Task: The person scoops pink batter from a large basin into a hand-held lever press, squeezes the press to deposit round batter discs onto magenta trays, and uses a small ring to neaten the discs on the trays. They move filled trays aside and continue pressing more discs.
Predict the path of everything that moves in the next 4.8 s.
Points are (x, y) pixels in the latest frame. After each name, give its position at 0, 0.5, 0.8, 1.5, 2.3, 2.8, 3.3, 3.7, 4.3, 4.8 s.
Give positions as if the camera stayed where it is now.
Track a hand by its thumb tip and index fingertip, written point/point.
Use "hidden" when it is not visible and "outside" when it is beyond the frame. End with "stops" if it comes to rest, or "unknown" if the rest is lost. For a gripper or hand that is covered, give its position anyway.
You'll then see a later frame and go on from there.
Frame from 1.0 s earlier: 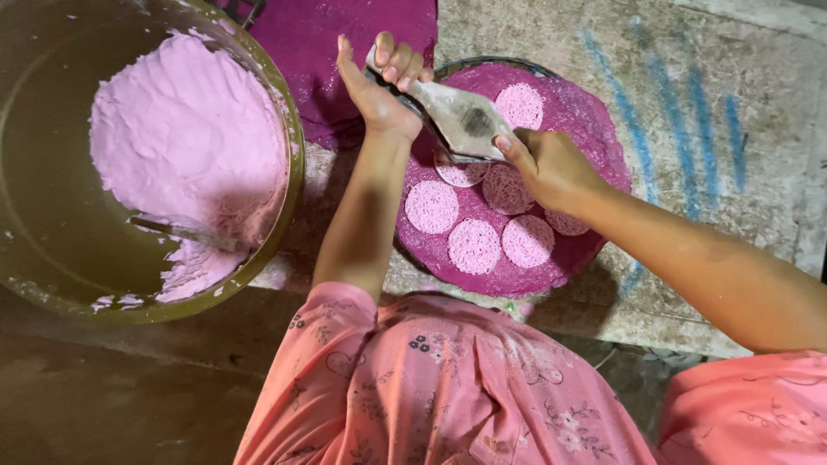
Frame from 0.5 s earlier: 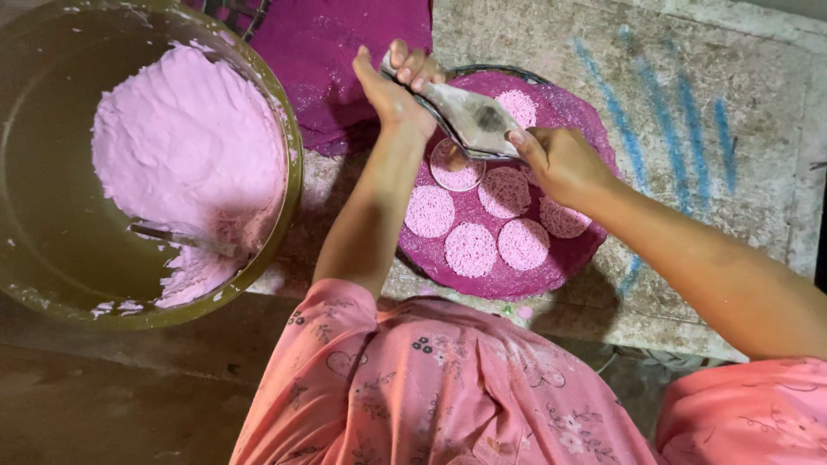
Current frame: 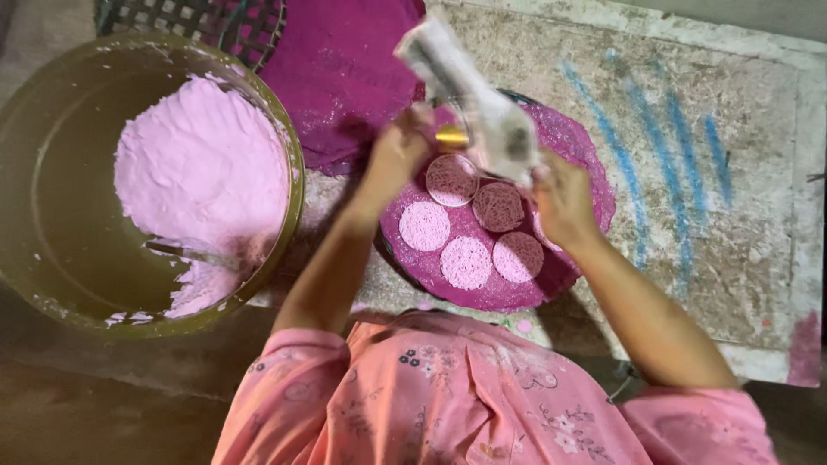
hand-held lever press: (488, 119) (637, 166) (663, 191) (390, 378) (39, 262) (16, 259) (26, 258) (10, 248) (163, 217) (121, 204)
small white ring: (452, 180) (447, 160) (450, 125) (442, 118) stops
flat metal spatula: (196, 254) (196, 254) (196, 254) (196, 254) (196, 254) (226, 186) (231, 201) (235, 215) (234, 211) (150, 213)
left hand: (423, 128)/(429, 117) (452, 188)/(431, 115) (452, 154)/(436, 76) (377, 352)/(395, 328) (105, 265)/(102, 249) (48, 237)/(13, 229) (59, 239)/(24, 232) (45, 232)/outside (190, 220)/(150, 173) (145, 192)/(97, 159)
right hand: (537, 168)/(521, 170) (650, 235)/(601, 231) (668, 264)/(620, 242) (439, 385)/(455, 321) (170, 196)/(120, 182) (179, 243)/(186, 224) (225, 250)/(241, 239) (257, 213)/(258, 217) (216, 234)/(206, 220) (196, 227)/(177, 205)

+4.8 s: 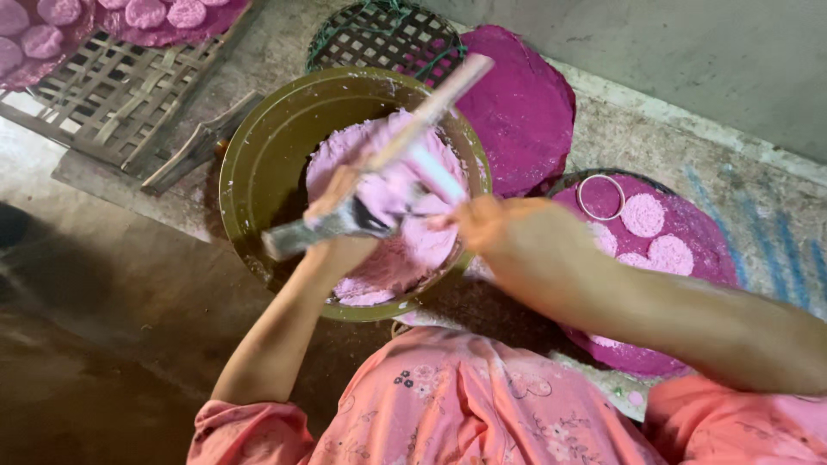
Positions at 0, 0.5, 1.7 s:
hand-held lever press: (372, 204) (343, 166) (387, 213)
flat metal spatula: (437, 217) (414, 232) (490, 222)
left hand: (390, 199)/(375, 165) (370, 182)/(353, 147) (404, 226)/(393, 173)
right hand: (485, 237)/(471, 216) (454, 252)/(440, 229) (461, 239)/(459, 227)

